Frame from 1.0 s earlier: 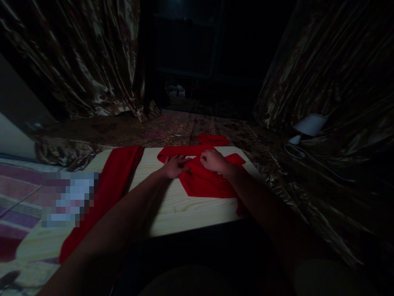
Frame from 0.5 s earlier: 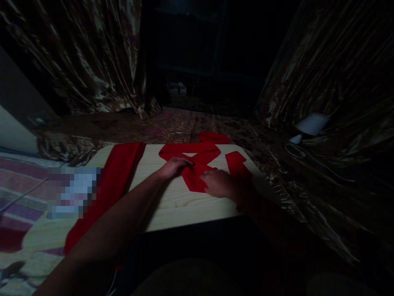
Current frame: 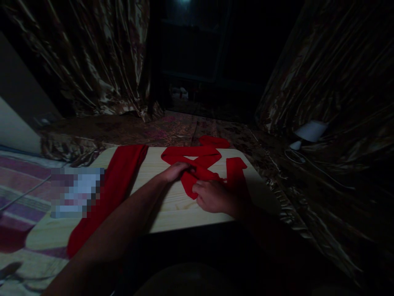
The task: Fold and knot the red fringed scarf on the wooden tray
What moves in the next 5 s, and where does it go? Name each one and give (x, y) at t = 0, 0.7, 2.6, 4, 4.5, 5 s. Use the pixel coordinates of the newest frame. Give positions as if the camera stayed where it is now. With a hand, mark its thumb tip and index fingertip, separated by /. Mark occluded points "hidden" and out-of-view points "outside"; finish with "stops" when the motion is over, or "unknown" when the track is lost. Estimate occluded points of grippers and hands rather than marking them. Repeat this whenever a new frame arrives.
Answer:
red fringed scarf: (201, 171) (193, 169) (188, 170) (185, 171) (185, 171) (191, 171)
left hand: (189, 165)/(195, 171) (193, 183)/(186, 175) (180, 172)/(180, 170) (173, 164)/(171, 160) (174, 164)/(172, 162) (182, 169)/(183, 165)
right hand: (199, 196)/(195, 194) (193, 180)/(196, 162) (194, 178)/(191, 173) (191, 186)/(190, 173) (192, 186)/(190, 173) (198, 172)/(200, 166)

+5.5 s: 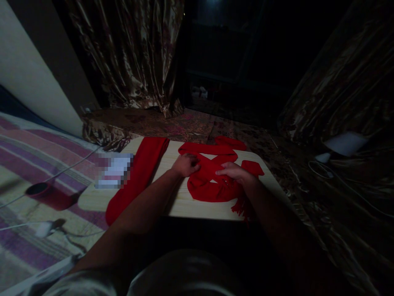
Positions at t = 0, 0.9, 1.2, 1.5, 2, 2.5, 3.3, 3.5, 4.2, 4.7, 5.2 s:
red fringed scarf: (207, 169) (209, 170) (209, 169) (210, 169) (211, 168) (215, 164) (217, 167) (216, 168) (218, 171) stops
left hand: (200, 166)/(199, 161) (200, 166)/(199, 161) (200, 166)/(200, 160) (200, 167)/(199, 160) (198, 165)/(201, 161) (202, 165)/(200, 169) (204, 165)/(202, 167) (204, 165)/(202, 167) (202, 171)/(204, 169) (207, 172)/(208, 169) (207, 175)/(208, 167)
right hand: (213, 173)/(216, 172) (222, 179)/(221, 170) (214, 198)/(211, 189) (212, 200)/(210, 199) (210, 196)/(212, 196) (226, 150)/(228, 151) (230, 156)/(237, 157) (230, 160)/(236, 161) (235, 171)/(237, 169) (242, 175)/(243, 174) (232, 165)/(230, 164)

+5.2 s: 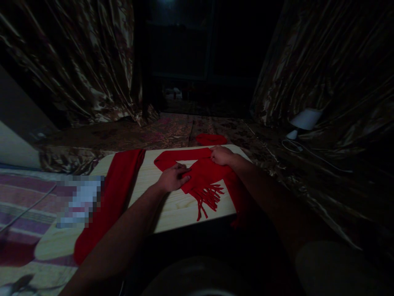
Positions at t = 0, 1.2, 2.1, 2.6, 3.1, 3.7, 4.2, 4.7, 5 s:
left hand: (190, 177)/(190, 169) (184, 171)/(174, 164) (185, 171)/(173, 164) (184, 170)/(172, 165) (183, 170)/(172, 165) (193, 185)/(195, 177) (194, 185)/(194, 177) (193, 179)/(193, 176) (194, 179)/(194, 177)
right hand: (212, 161)/(211, 161) (211, 160)/(213, 157) (202, 161)/(205, 152) (202, 160)/(204, 152) (202, 160)/(205, 152) (207, 168)/(203, 168) (205, 187)/(207, 185) (209, 192)/(205, 192) (206, 190)/(204, 188)

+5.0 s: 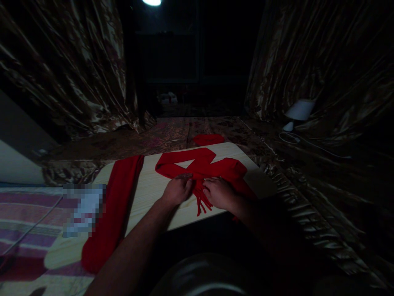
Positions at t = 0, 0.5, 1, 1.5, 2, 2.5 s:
left hand: (192, 179)/(193, 177) (190, 191)/(194, 175) (194, 184)/(194, 171) (200, 186)/(198, 176) (196, 186)/(199, 176) (192, 188)/(200, 179)
right hand: (204, 188)/(203, 187) (195, 195)/(199, 175) (198, 179)/(196, 174) (206, 171)/(202, 170) (207, 177)/(206, 174) (211, 175)/(209, 175)

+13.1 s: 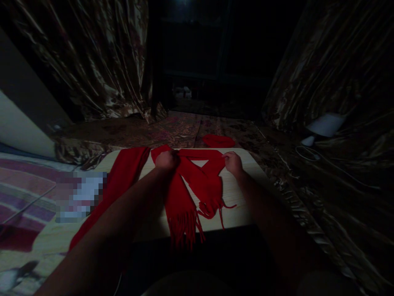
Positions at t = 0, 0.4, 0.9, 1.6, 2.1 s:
red fringed scarf: (193, 173) (196, 176) (199, 177) stops
left hand: (176, 157)/(177, 153) (197, 164)/(193, 153) (196, 170)/(195, 158) (194, 185)/(193, 173) (195, 186)/(195, 172)
right hand: (227, 158)/(221, 157) (210, 159)/(210, 151) (215, 160)/(218, 152) (224, 171)/(223, 171) (207, 204)/(216, 187)

